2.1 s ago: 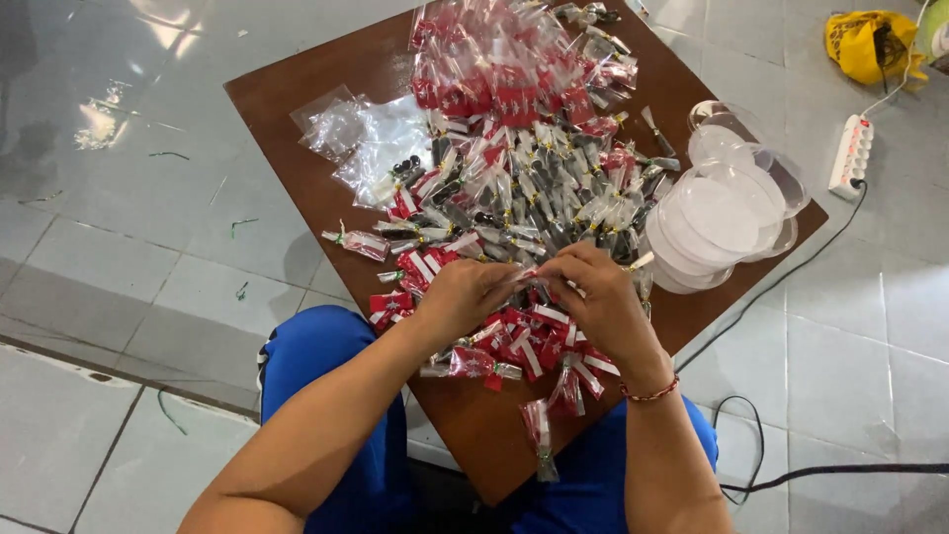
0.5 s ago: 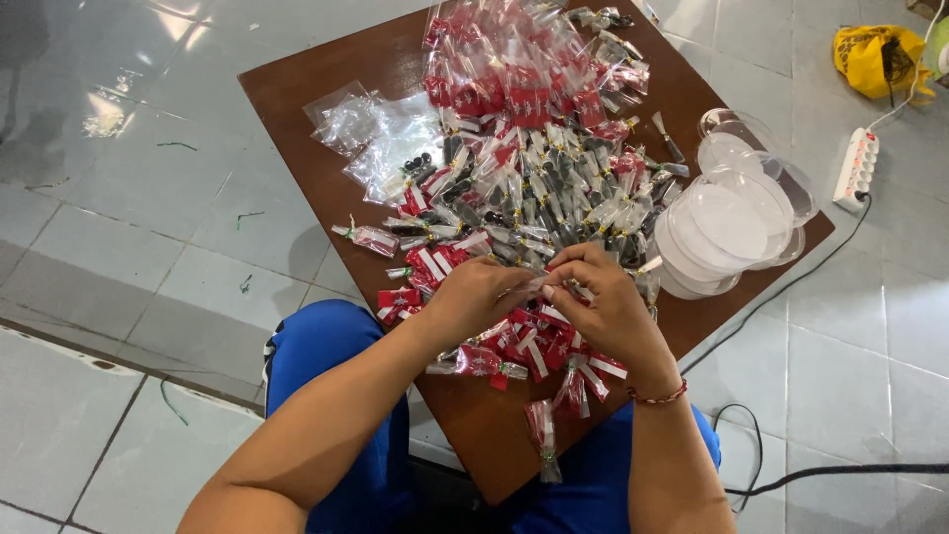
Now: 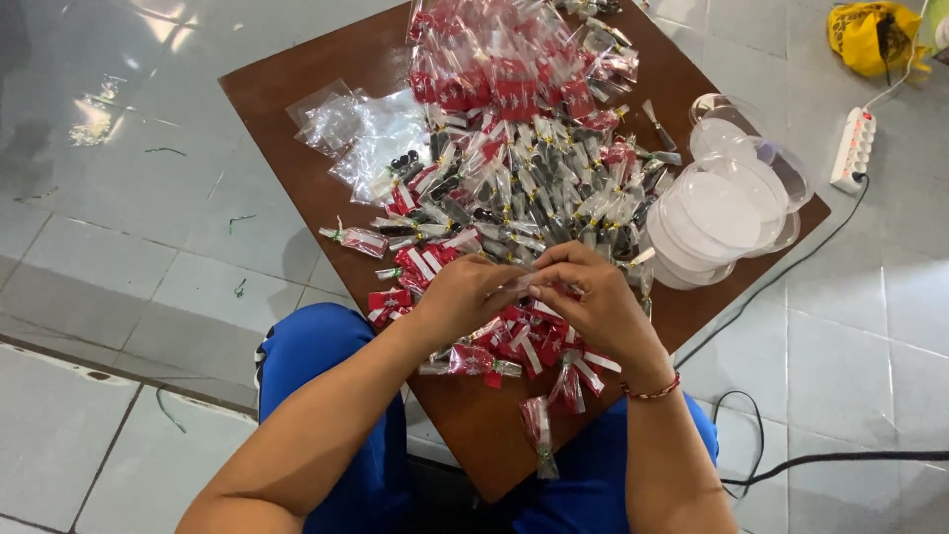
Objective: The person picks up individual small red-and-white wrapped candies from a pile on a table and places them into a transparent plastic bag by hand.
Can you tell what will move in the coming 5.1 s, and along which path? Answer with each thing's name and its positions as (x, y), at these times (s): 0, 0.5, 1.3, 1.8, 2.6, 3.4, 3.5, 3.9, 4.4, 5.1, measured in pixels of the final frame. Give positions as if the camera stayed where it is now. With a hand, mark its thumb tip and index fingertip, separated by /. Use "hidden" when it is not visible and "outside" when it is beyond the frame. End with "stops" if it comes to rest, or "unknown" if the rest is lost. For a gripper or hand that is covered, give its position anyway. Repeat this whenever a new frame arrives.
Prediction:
transparent plastic bag: (517, 282) (521, 281) (526, 258) (520, 251) (517, 250) (510, 252) (512, 253) (480, 213) (488, 216) (488, 219)
red-and-white wrapped candy: hidden hidden (536, 273) (535, 270) (522, 269) (510, 270) (516, 274) (492, 232) (498, 234) (500, 236)
left hand: (521, 294)/(527, 276) (521, 293)/(528, 275) (529, 278)/(531, 250) (525, 276)/(527, 259) (528, 283)/(533, 257) (527, 281)/(534, 254) (526, 274)/(535, 252) (484, 227)/(493, 213) (493, 230)/(500, 219) (494, 231)/(502, 220)
right hand: (533, 287)/(531, 286) (530, 296)/(528, 282) (546, 266)/(541, 275) (548, 261)/(540, 273) (531, 273)/(539, 277) (534, 270)/(522, 278) (535, 270)/(523, 278) (537, 279)/(557, 236) (541, 310)/(547, 296) (541, 300)/(542, 295)

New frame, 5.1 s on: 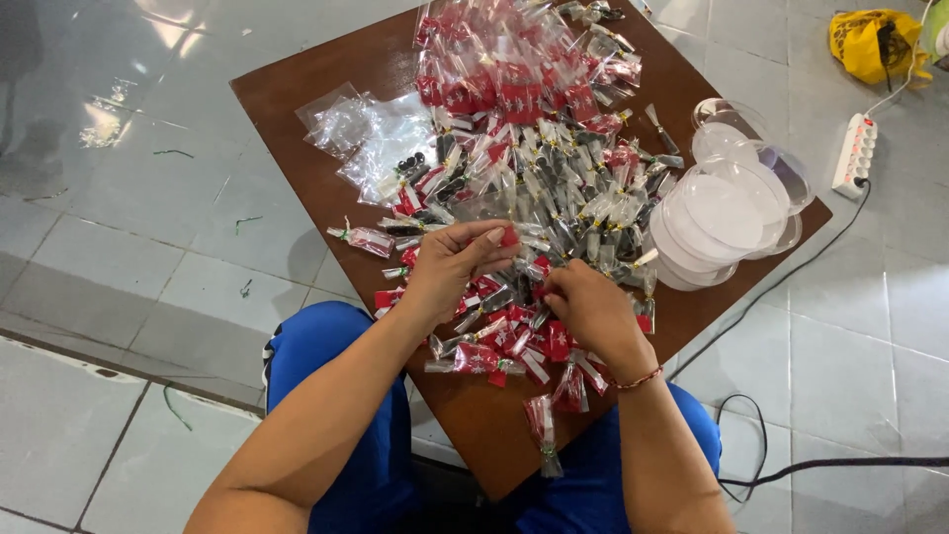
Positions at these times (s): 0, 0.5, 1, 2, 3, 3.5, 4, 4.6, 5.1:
transparent plastic bag: (495, 220) (497, 222) (506, 230) (530, 243) (534, 265) (538, 272) (544, 279) (540, 275) (540, 271)
red-and-white wrapped candy: (507, 236) (508, 239) (516, 248) (529, 250) (521, 271) stops
red-and-white wrapped candy: (546, 282) (578, 230) (564, 232) (554, 253) (541, 275) (535, 275) (540, 278) stops
left hand: (501, 231)/(508, 220) (504, 234)/(510, 224) (512, 244)/(518, 233) (527, 267)/(533, 251) (538, 289)/(545, 270) (534, 291)/(538, 255) (536, 294)/(544, 268) (533, 291)/(542, 269) (539, 281)/(548, 259)
right hand: (546, 301)/(547, 296) (576, 244)/(584, 228) (581, 243)/(581, 228) (558, 253)/(574, 238) (546, 278)/(558, 261) (538, 283)/(540, 266) (539, 285)/(545, 268) stops

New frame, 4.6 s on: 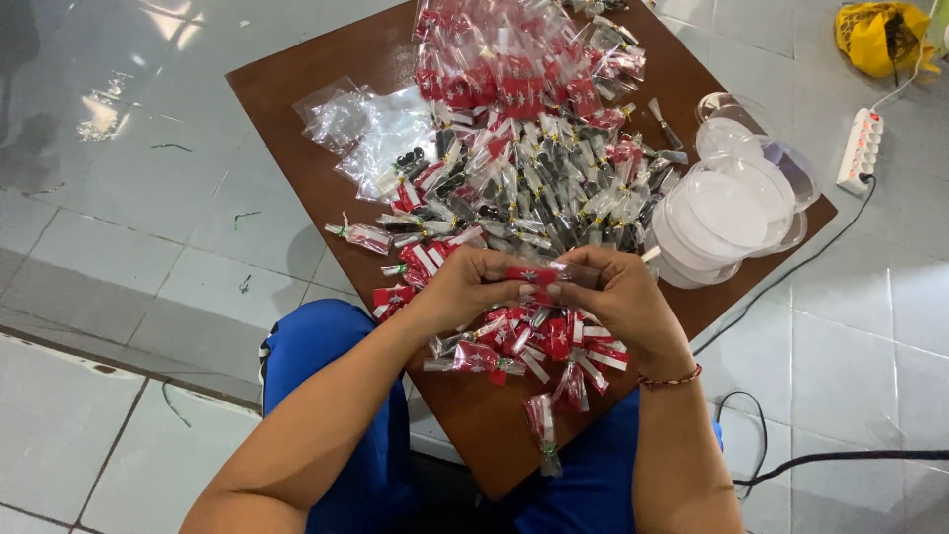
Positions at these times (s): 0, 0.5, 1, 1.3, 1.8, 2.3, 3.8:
transparent plastic bag: (540, 273) (539, 269) (491, 210) (509, 230) (516, 238) (521, 241) (541, 260)
red-and-white wrapped candy: (519, 273) (519, 269) (466, 213) (485, 230) (491, 238) (496, 241) (527, 263)
red-and-white wrapped candy: (546, 276) (543, 272) (489, 218) (506, 233) (513, 241) (516, 244) (533, 275)
red-and-white wrapped candy: hidden hidden (544, 286) (548, 279) (592, 232) (575, 238) (552, 248)
left hand: (532, 290)/(541, 267) (538, 279)/(548, 257) (476, 216)/(477, 200) (498, 232)/(496, 216) (505, 241)/(503, 223) (508, 245)/(507, 226) (521, 267)/(523, 245)
right hand: (546, 292)/(546, 271) (540, 288)/(547, 269) (563, 264)/(564, 251) (537, 295)/(546, 269) (582, 246)/(607, 219) (581, 245)/(578, 235) (571, 253)/(577, 239)

